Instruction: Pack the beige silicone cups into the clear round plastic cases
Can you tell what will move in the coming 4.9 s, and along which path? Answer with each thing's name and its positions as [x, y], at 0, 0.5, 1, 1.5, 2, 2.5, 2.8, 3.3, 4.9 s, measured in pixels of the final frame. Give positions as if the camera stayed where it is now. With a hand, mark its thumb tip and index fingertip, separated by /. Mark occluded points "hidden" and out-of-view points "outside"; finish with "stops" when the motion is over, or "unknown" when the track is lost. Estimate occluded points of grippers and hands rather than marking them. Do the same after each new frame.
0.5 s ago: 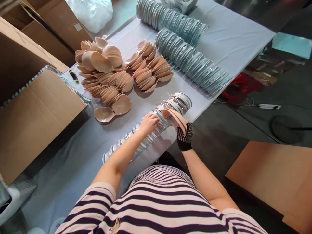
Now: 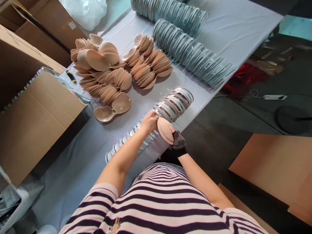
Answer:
beige silicone cup pair: [166, 130] [161, 121] [162, 120] [162, 120] hidden hidden hidden hidden hidden
left hand: [159, 122]/[160, 120] [162, 125]/[155, 105] [162, 125]/[157, 107] [161, 123]/[160, 116] [164, 123]/[160, 120] [155, 114]/[157, 110] [132, 154]/[127, 142] [137, 149]/[131, 139] [216, 51]/[208, 50]
right hand: [170, 135]/[169, 128] [165, 125]/[167, 120] [166, 123]/[166, 122] [165, 123]/[163, 123] [162, 121]/[164, 126] [159, 125]/[161, 116] [159, 125]/[160, 116] [169, 120]/[169, 112] [244, 19]/[235, 24]

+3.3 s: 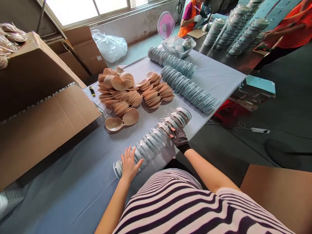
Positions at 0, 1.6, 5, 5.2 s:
left hand: [140, 158]/[136, 148] [206, 88]/[201, 87] [139, 156]/[133, 155] [120, 172]/[116, 174]
right hand: [172, 133]/[171, 127] [222, 73]/[217, 74] unknown

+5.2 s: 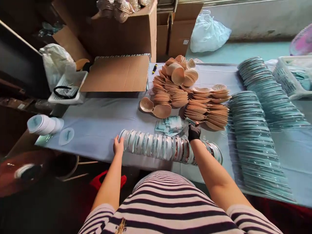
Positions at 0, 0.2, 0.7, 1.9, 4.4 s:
beige silicone cup pair: [155, 108] [155, 108] [154, 109] [153, 153] [156, 149]
left hand: [121, 138]/[119, 136] [124, 139]/[123, 136] [144, 107]/[142, 103] [157, 145]/[156, 149] [157, 135]/[162, 142]

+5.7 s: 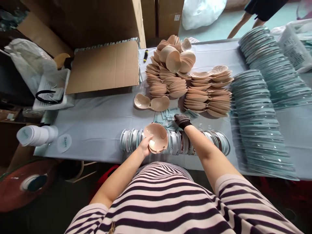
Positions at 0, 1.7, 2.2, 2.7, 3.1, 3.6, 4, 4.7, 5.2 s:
beige silicone cup pair: [156, 138] [195, 159] [191, 160] [170, 156] [173, 152] [171, 149] [172, 149] [171, 147] [172, 146]
small pale blue sachet: [173, 119] [194, 157] hidden hidden hidden hidden hidden hidden hidden
left hand: [153, 135]/[157, 134] [172, 147]/[176, 148] [169, 152]/[174, 146] [167, 148]/[171, 146] [168, 147]/[171, 144] [165, 148]/[169, 144] [165, 148]/[169, 144] [165, 148]/[167, 145] [164, 149]/[165, 145]
right hand: [176, 120]/[175, 119] [198, 169]/[198, 165] [193, 168]/[196, 163] [170, 164]/[174, 157] [174, 161]/[179, 153] unknown

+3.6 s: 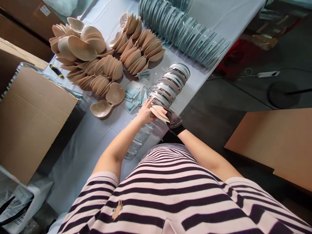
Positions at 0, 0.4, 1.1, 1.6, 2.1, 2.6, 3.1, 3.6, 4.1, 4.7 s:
beige silicone cup pair: [160, 114] [160, 113] [158, 113] [158, 112] [159, 109] [158, 107] [157, 108] [159, 109] [160, 109] hidden
left hand: [155, 118]/[155, 113] [156, 118]/[155, 113] [155, 118]/[155, 115] [156, 120]/[153, 117] [157, 118]/[154, 113] [157, 117]/[154, 111] [157, 118]/[155, 113] [158, 119]/[157, 114] [160, 117]/[160, 111] [159, 117]/[161, 114]

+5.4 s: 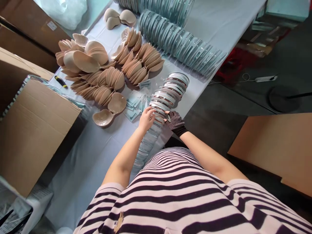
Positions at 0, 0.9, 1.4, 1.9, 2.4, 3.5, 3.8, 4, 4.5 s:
beige silicone cup pair: [110, 110] [110, 110] [110, 110] [110, 110] [109, 111] [111, 153] [113, 162] [116, 166] [115, 180]
bunch of pale blue sachets: [136, 105] [133, 106] [132, 104] [130, 111] stops
left hand: [153, 115]/[155, 111] [120, 114]/[118, 110] [127, 106]/[124, 101] [122, 110]/[119, 105] [116, 113]/[112, 108] [104, 150]/[113, 154] [106, 156]/[114, 160] [108, 160]/[115, 164] [104, 171]/[109, 178]
right hand: [165, 119]/[165, 113] [137, 100]/[138, 94] [134, 94]/[135, 94] [138, 100]/[136, 98] [122, 100]/[121, 98] [119, 112]/[127, 116] [119, 118]/[128, 123] [122, 123]/[130, 124] [123, 123]/[130, 134]

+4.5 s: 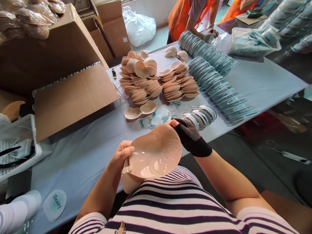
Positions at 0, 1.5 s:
beige silicone cup pair: [152, 156] [161, 162]
left hand: [136, 148]/[132, 157] [158, 148]/[156, 156]
right hand: [170, 120]/[168, 131] [155, 154]/[149, 137]

